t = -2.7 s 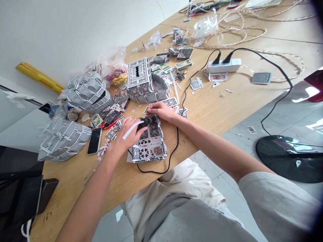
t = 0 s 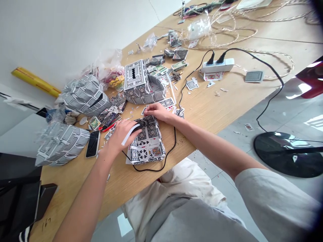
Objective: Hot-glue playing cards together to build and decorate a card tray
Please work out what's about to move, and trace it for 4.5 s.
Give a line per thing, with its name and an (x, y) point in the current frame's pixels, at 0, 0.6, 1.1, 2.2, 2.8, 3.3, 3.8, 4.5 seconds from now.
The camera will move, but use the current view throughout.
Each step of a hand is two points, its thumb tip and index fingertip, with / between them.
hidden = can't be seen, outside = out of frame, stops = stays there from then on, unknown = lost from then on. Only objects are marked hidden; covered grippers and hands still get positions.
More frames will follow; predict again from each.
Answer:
black hot glue gun with orange trigger: (136, 127) (136, 126) (129, 125) (107, 138) stops
left hand: (140, 129)/(138, 128) (141, 129)/(138, 128) (135, 128)/(132, 128) (111, 141)/(118, 140) stops
right hand: (145, 114)/(145, 115) (144, 114)/(145, 115) (144, 113)/(145, 115) (140, 122)/(141, 121) (135, 116)/(139, 116) (108, 141)/(108, 141) (102, 113)/(103, 109) (165, 106)/(164, 104)

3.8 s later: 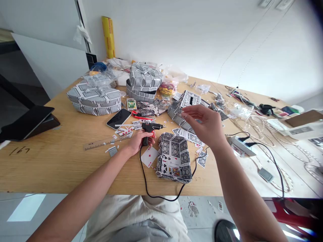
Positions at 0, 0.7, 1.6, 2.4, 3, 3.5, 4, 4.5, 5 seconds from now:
black hot glue gun with orange trigger: (149, 128) (150, 128) (150, 129) (150, 129) (151, 129) (154, 131) (154, 132) (156, 134) (156, 135)
playing card with black patterned back: hidden (189, 136) (193, 139) (203, 138) (189, 150) (179, 152) (177, 154) (175, 155) (175, 155)
left hand: (154, 135)/(155, 136) (154, 135)/(156, 136) (154, 135)/(155, 136) (154, 135)/(155, 136) (155, 133)/(155, 138) (157, 133)/(156, 142) (158, 134)/(156, 143) (159, 137)/(157, 146) (159, 138)/(156, 147)
right hand: (183, 114)/(181, 111) (196, 140)/(194, 137) (197, 143)/(193, 141) (209, 141)/(203, 140) (191, 151)/(197, 146) (181, 151)/(182, 150) (178, 154)/(183, 150) (177, 154)/(179, 151) (177, 154)/(179, 151)

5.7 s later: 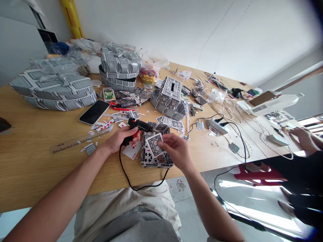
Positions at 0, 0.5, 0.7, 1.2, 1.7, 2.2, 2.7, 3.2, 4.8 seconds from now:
black hot glue gun with orange trigger: (136, 125) (136, 125) (136, 125) (136, 125) (136, 125) (137, 126) (137, 126) (126, 118) (123, 125)
playing card with black patterned back: (156, 145) (157, 144) (158, 144) (159, 143) (161, 142) (163, 143) (167, 141) (158, 146) (150, 154)
left hand: (139, 128)/(137, 138) (139, 129)/(137, 139) (139, 129)/(137, 138) (139, 129)/(136, 138) (139, 129)/(136, 138) (140, 130)/(137, 139) (140, 131)/(138, 139) (130, 116)/(132, 124) (123, 121)/(122, 136)
right hand: (157, 143)/(160, 140) (158, 143)/(161, 139) (158, 145)/(162, 139) (159, 144)/(164, 139) (163, 141)/(165, 138) (165, 142)/(168, 139) (169, 139)/(172, 136) (159, 145)/(162, 146) (164, 155)/(158, 155)

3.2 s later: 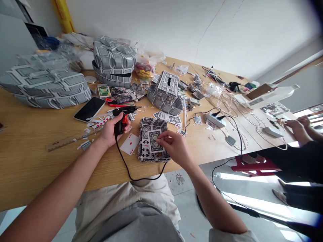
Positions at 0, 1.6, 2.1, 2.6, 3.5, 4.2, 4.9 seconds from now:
black hot glue gun with orange trigger: (122, 114) (115, 121) (85, 146) (88, 145) (96, 145) stops
playing card with black patterned back: (155, 141) (147, 150) stops
left hand: (126, 112)/(128, 120) (118, 117)/(118, 133) (88, 142)/(88, 162) unknown
right hand: (156, 139)/(159, 140) (162, 149)/(155, 150) (163, 149)/(158, 153) (167, 118)/(163, 113) (162, 126)/(157, 119) (163, 125)/(157, 116) (148, 127)/(147, 118)

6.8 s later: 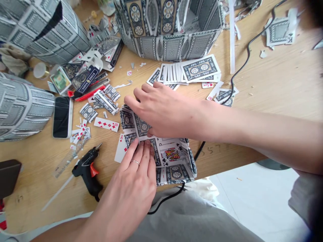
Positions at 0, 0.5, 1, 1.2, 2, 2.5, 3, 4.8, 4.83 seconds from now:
black hot glue gun with orange trigger: (86, 167) (86, 167) (86, 167) (86, 167) (86, 167) (86, 167) (84, 166) (103, 203) (103, 203)
four of diamonds playing card: (200, 69) (200, 69) (200, 69) (200, 69) (200, 69) (200, 69) (191, 73) (140, 205) (140, 205)
left hand: (150, 176)/(152, 149) (156, 174)/(151, 153) (163, 177)/(150, 149) (160, 176)/(151, 149) (162, 188)/(155, 173) (84, 205)/(92, 196) (96, 173)/(94, 182) (112, 216)/(122, 200) (112, 215)/(122, 199)
right hand: (143, 125)/(131, 104) (144, 126)/(131, 104) (147, 128)/(130, 103) (149, 128)/(127, 100) (151, 129)/(120, 93) (194, 61)/(180, 56) (193, 82)/(188, 74) (133, 212)/(141, 196) (133, 211)/(141, 197)

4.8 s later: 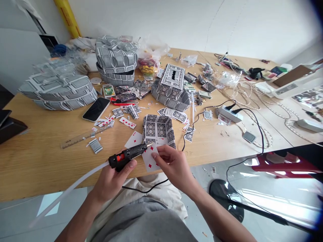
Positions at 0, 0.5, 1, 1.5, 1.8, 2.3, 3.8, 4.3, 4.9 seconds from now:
black hot glue gun with orange trigger: (125, 157) (123, 156) (118, 155) (101, 143) (103, 143) (106, 142) (111, 140) stops
four of diamonds playing card: (151, 158) (152, 155) (153, 153) (161, 154) (167, 158) (170, 160) (166, 143) (165, 145) (164, 146)
left hand: (134, 160)/(133, 163) (131, 160)/(132, 161) (126, 159)/(117, 172) (106, 146)/(109, 145) (110, 145)/(112, 149) (103, 145)/(97, 158) (161, 139)/(159, 145) (158, 143)/(158, 148) (153, 145)/(155, 149)
right hand: (152, 154)/(151, 155) (154, 152)/(153, 154) (154, 151)/(154, 153) (165, 150)/(168, 154) (169, 152)/(173, 157) (164, 167)/(169, 164) (167, 164)/(171, 141) stops

